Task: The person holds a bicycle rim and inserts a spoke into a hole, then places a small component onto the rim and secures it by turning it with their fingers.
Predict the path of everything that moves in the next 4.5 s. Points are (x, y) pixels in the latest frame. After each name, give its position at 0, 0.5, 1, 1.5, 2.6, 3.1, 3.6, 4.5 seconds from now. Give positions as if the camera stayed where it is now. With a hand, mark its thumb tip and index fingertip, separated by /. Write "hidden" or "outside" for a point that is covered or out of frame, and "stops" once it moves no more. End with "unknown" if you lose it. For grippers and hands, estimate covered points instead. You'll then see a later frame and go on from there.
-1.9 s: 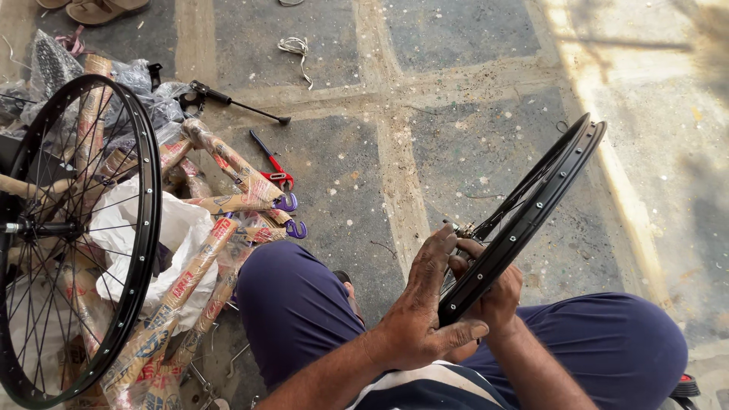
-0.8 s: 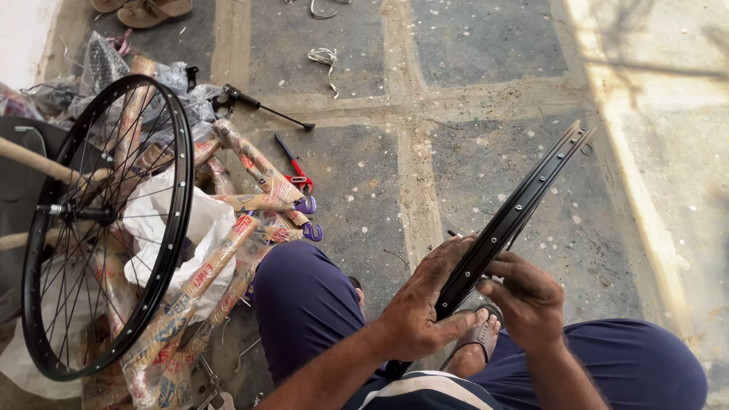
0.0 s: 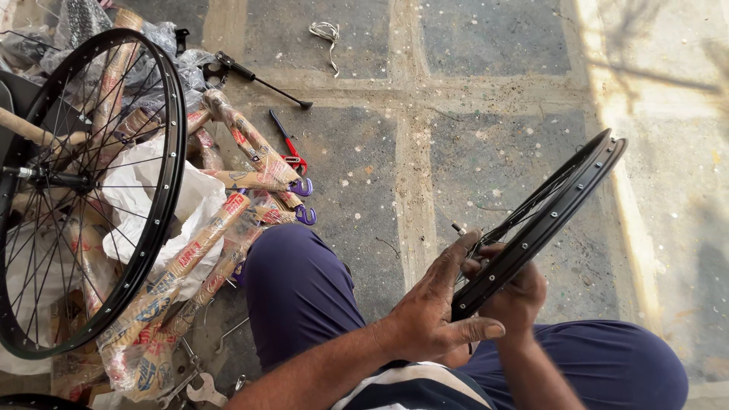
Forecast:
black spoked bicycle wheel: (530, 228) (526, 229) (528, 229) (526, 228) (511, 245) (506, 233) (516, 232) (507, 238)
left hand: (494, 332)/(467, 232) (490, 329)/(463, 232) (492, 335)/(462, 232) (493, 335)/(463, 232) (549, 281)/(539, 176) (468, 315)/(470, 237) (481, 331)/(458, 231) (477, 332)/(444, 227)
right hand: (494, 273)/(505, 248) (478, 270)/(492, 257) (469, 307)/(463, 268) (493, 309)/(494, 263) (491, 270)/(483, 265) (474, 286)/(475, 268) (471, 267)/(494, 281) (450, 253)/(466, 234)

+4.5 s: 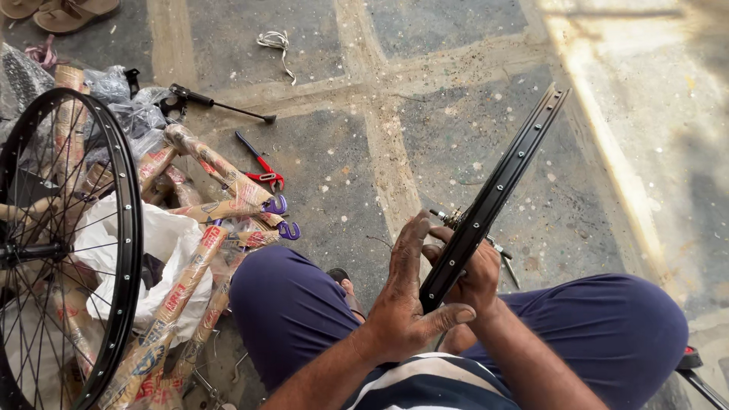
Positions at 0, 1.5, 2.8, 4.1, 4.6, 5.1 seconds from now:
left hand: (468, 316)/(418, 218) (470, 315)/(424, 221) (466, 303)/(426, 214) stops
right hand: (431, 241)/(442, 219) (444, 274)/(442, 258) (452, 279)/(447, 245) (467, 251)/(457, 234) (445, 249)/(477, 253) (443, 270)/(446, 234)

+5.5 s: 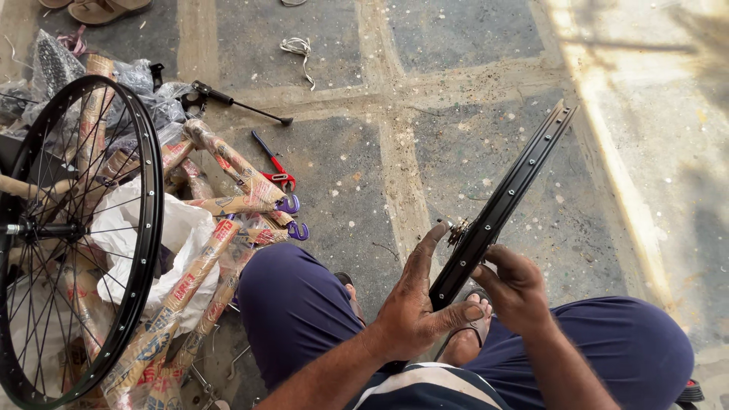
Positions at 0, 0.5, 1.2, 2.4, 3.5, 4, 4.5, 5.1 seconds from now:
black spoked bicycle wheel: (487, 225) (491, 228) (483, 226) (477, 225) (487, 224) (504, 226) (510, 228) (510, 227)
left hand: (475, 311)/(437, 228) (474, 317)/(438, 228) (472, 310)/(437, 227) (466, 301)/(434, 218) (476, 307)/(437, 219) (484, 314)/(447, 223) (492, 320)/(455, 227) (484, 314)/(443, 223)
right hand: (471, 269)/(464, 253) (455, 267)/(484, 261) (448, 269)/(459, 248) (477, 251)/(462, 232) (469, 237)/(482, 229) (486, 284)/(462, 258) (460, 246)/(470, 227) (458, 254)/(480, 257)

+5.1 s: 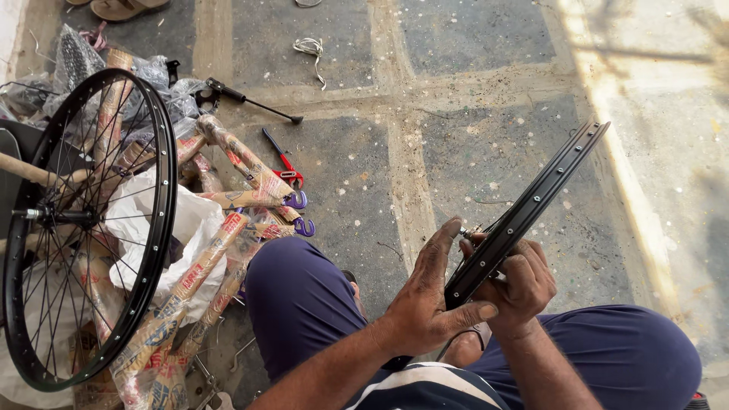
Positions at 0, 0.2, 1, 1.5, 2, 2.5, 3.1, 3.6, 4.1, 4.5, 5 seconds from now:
black spoked bicycle wheel: (515, 228) (511, 228) (530, 229) (509, 228) (496, 229) (499, 231) (495, 235) (499, 235) (500, 234) (502, 230) (510, 234)
left hand: (487, 313)/(448, 223) (488, 315)/(453, 225) (499, 325)/(466, 230) (487, 316)/(450, 226) (483, 311)/(445, 224) (483, 311)/(445, 226) (458, 283)/(472, 215) (473, 319)/(444, 227) (474, 327)/(436, 226) (479, 323)/(440, 223) (483, 330)/(450, 229)
right hand: (462, 254)/(484, 258) (496, 285)/(494, 261) (466, 255)/(484, 236) (469, 259)/(482, 239) (496, 263)/(480, 243) (472, 279)/(471, 245) (472, 282)/(468, 267) (485, 262)/(466, 246) (452, 283)/(471, 268) (467, 275)/(471, 245) (471, 287)/(477, 251)

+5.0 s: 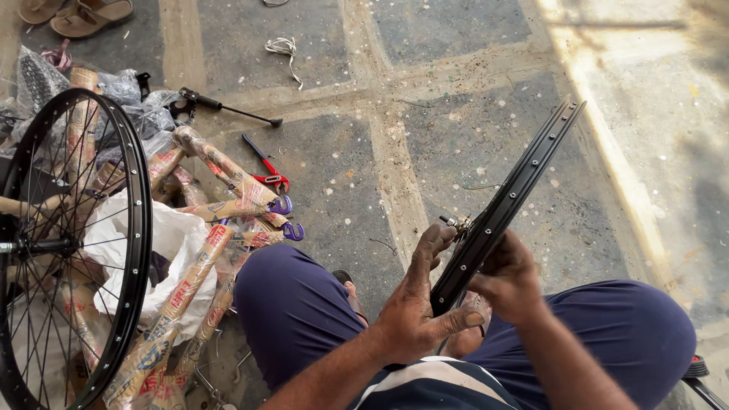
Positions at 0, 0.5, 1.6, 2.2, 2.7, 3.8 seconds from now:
black spoked bicycle wheel: (496, 221) (483, 219) (495, 216) (479, 214) (466, 227) (471, 223)
small metal spoke wrench: hidden (481, 262) hidden (473, 255) (484, 232) (464, 243)
left hand: (477, 320)/(436, 221) (471, 314)/(429, 218) (478, 314)/(433, 217) (463, 303)/(419, 217) (450, 261)/(448, 183) (456, 202)/(457, 216)
right hand: (463, 277)/(466, 240) (449, 248)/(465, 233) (446, 244)/(455, 228) (451, 263)/(461, 246) (490, 247)/(489, 233) (435, 244)/(434, 239)

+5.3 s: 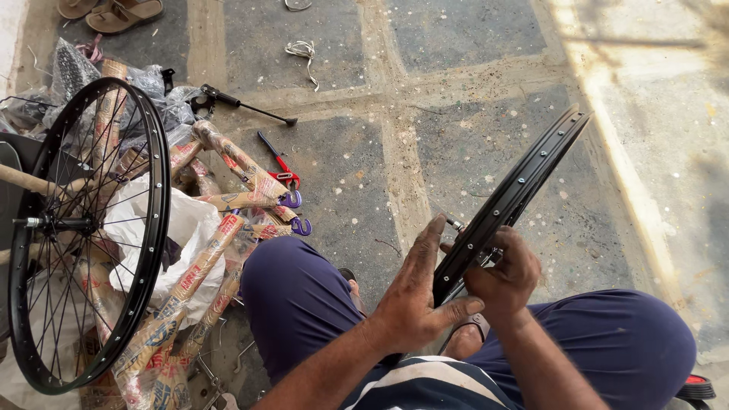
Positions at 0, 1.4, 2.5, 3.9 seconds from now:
black spoked bicycle wheel: (497, 221) (525, 222) (503, 223) (477, 216)
left hand: (474, 308)/(431, 217) (491, 323)/(453, 230) (479, 309)/(436, 226) (432, 312)/(424, 248)
right hand: (465, 242)/(481, 228) (515, 281)/(478, 250) (481, 271)/(468, 247) (460, 240)/(447, 230)

